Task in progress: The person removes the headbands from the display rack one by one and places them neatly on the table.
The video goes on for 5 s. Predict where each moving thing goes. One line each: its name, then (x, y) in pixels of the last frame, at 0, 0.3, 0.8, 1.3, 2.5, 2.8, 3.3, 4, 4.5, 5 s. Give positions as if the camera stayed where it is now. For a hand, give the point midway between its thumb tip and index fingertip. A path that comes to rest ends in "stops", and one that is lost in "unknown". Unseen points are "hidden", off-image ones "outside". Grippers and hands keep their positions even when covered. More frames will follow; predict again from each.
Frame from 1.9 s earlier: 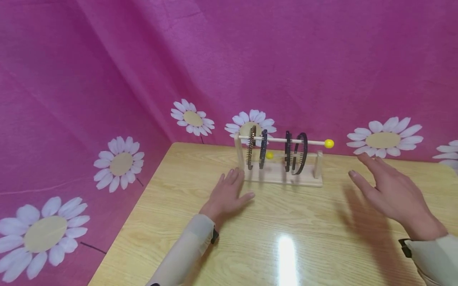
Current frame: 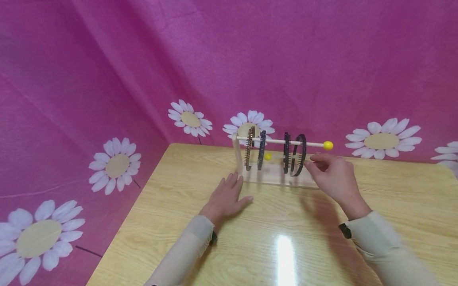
black toothed headband: (299, 155) (300, 154) (300, 154) (303, 152) (307, 139) (309, 136) (313, 130) (318, 123) (321, 122) (321, 129)
right hand: (306, 158) (302, 158) (300, 159) (302, 159) (310, 146) (313, 144) (319, 139) (326, 133) (333, 132) (338, 135)

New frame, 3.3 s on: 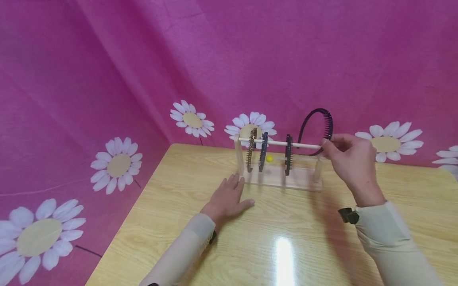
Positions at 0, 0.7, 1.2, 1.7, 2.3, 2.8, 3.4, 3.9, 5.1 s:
black toothed headband: (316, 132) (321, 125) (324, 124) (323, 131) (315, 142) (305, 154) (299, 164) (295, 173) (284, 192)
right hand: (321, 141) (329, 135) (336, 135) (340, 137) (339, 141) (328, 151) (322, 161) (318, 166) (304, 184)

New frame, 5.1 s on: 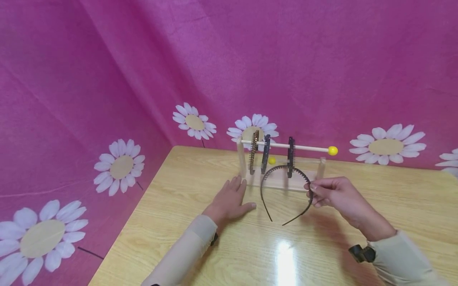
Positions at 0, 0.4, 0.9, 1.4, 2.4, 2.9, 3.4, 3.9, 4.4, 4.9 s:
black toothed headband: (287, 194) (285, 198) (282, 202) (282, 205) (280, 209) (279, 211) stops
right hand: (307, 186) (305, 189) (301, 194) (300, 196) (298, 201) (297, 202) (297, 202) (297, 203) (298, 204) (297, 193)

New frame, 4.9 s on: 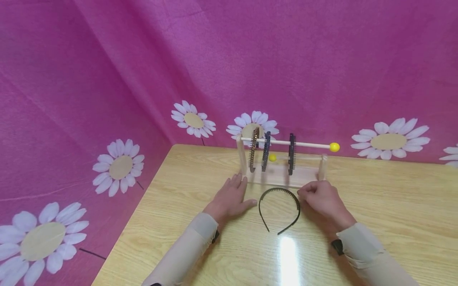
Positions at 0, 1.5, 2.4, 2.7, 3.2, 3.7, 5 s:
black toothed headband: (292, 154) (293, 153) (294, 150) (296, 149) (300, 142) (301, 137) (314, 128)
right hand: (298, 191) (289, 167) (296, 163) (298, 161) (302, 155) (306, 150) (319, 144)

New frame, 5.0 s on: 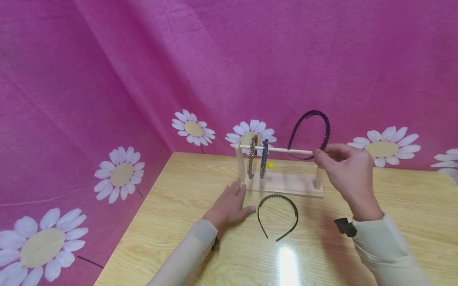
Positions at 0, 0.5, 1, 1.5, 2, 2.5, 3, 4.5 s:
black toothed headband: (310, 135) (314, 142) (315, 158) (318, 170) (319, 186) (322, 194) (323, 204) (323, 218)
right hand: (315, 150) (326, 155) (335, 161) (338, 171) (340, 183) (341, 190) (340, 200) (341, 215)

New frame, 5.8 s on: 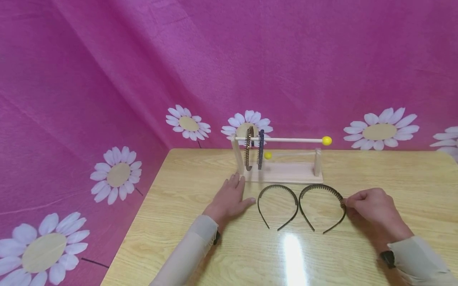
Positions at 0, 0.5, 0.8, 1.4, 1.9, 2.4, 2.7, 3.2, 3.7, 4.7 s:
dark blue toothed headband: (260, 149) (260, 149) (260, 149) (260, 149) (260, 149) (261, 149) (261, 149) (263, 149) (266, 144) (270, 130)
right hand: (342, 201) (330, 185) (318, 176) (291, 167) (268, 161) (261, 161) (260, 159) (261, 157) (266, 152) (275, 139)

